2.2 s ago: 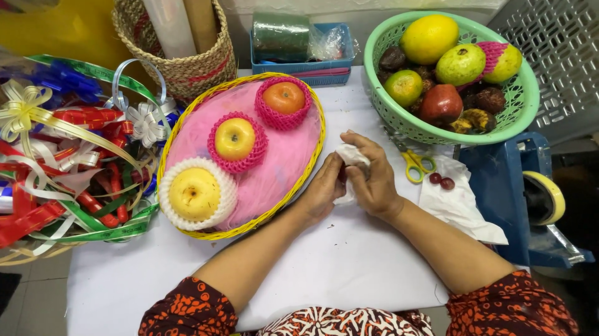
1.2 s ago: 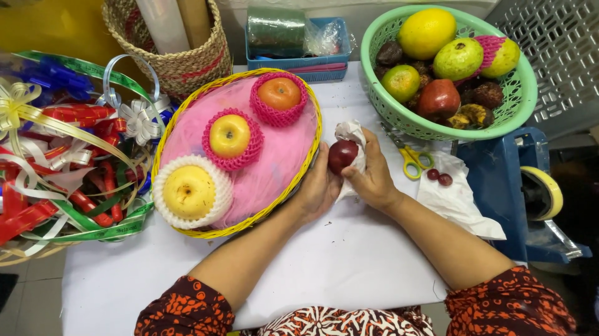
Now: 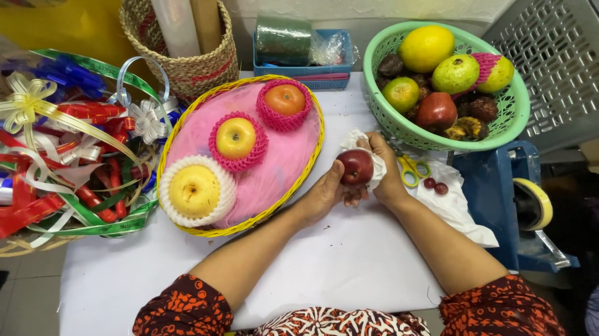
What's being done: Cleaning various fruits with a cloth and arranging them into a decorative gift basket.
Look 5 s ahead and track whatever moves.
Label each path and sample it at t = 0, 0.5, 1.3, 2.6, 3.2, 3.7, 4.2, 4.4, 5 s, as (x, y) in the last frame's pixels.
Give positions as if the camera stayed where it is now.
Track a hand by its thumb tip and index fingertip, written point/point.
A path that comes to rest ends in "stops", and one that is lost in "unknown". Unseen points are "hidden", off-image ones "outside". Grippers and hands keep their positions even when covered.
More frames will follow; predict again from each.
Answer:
dark red apple: (355, 167) (350, 165) (348, 168) (348, 156) (368, 142) (361, 155) (281, 207) (263, 206) (254, 200)
crumpled white tissue: (371, 159) (364, 175) (364, 186) hidden (355, 168) stops
left hand: (338, 158)/(370, 178) (331, 156)/(366, 184) (331, 161)/(363, 183) (336, 152)/(349, 158) (343, 159)/(357, 156) (351, 170)/(362, 158) (277, 222)/(277, 161) (353, 171)/(364, 159) (354, 174)/(364, 162)
right hand: (366, 139)/(361, 142) (371, 144)/(349, 151) (356, 145)/(349, 145) (338, 174)/(349, 133) (360, 153)/(369, 122) (346, 179)/(368, 130) (280, 233)/(284, 172) (268, 236)/(263, 180) (255, 226)/(246, 180)

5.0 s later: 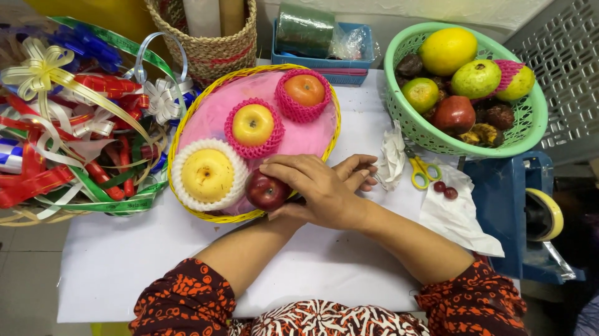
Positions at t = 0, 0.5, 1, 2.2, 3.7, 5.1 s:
bright red apple: (454, 115) (454, 115) (454, 115) (454, 115) (389, 143) (366, 158)
crumpled white tissue: (392, 156) (392, 156) (392, 156) (392, 156) (392, 156) (393, 143)
left hand: (366, 171)/(376, 160) (367, 175)/(375, 161) (368, 176)/(375, 161) (370, 177)/(376, 162) (348, 149)/(375, 156) (354, 143)/(363, 152)
right hand: (268, 214)/(264, 166) (266, 210)/(270, 161) (265, 208)/(270, 157) (283, 193)/(292, 135) (379, 157)/(390, 106) (405, 151)/(408, 137)

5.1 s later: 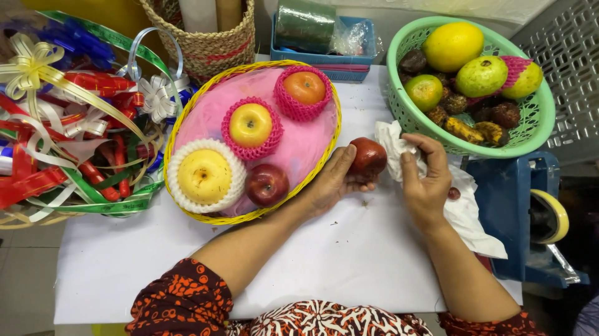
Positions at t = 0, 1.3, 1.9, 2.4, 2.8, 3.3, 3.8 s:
bright red apple: (366, 159) (370, 168) (376, 170) (376, 176) (379, 171) (369, 155) (372, 156)
crumpled white tissue: (394, 147) (393, 157) (395, 157) (392, 164) (401, 154) (398, 163) (396, 169)
left hand: (353, 144)/(363, 152) (355, 149)/(377, 164) (377, 167)/(373, 164) (373, 157)/(371, 177) (379, 166)/(373, 171) (358, 145)/(368, 155) (361, 149)/(368, 155)
right hand: (406, 152)/(409, 138) (396, 152)/(373, 142) (396, 152)/(377, 145) (402, 153)/(376, 145) (403, 144)/(380, 137) (397, 153)/(408, 130) (371, 173)/(387, 144)

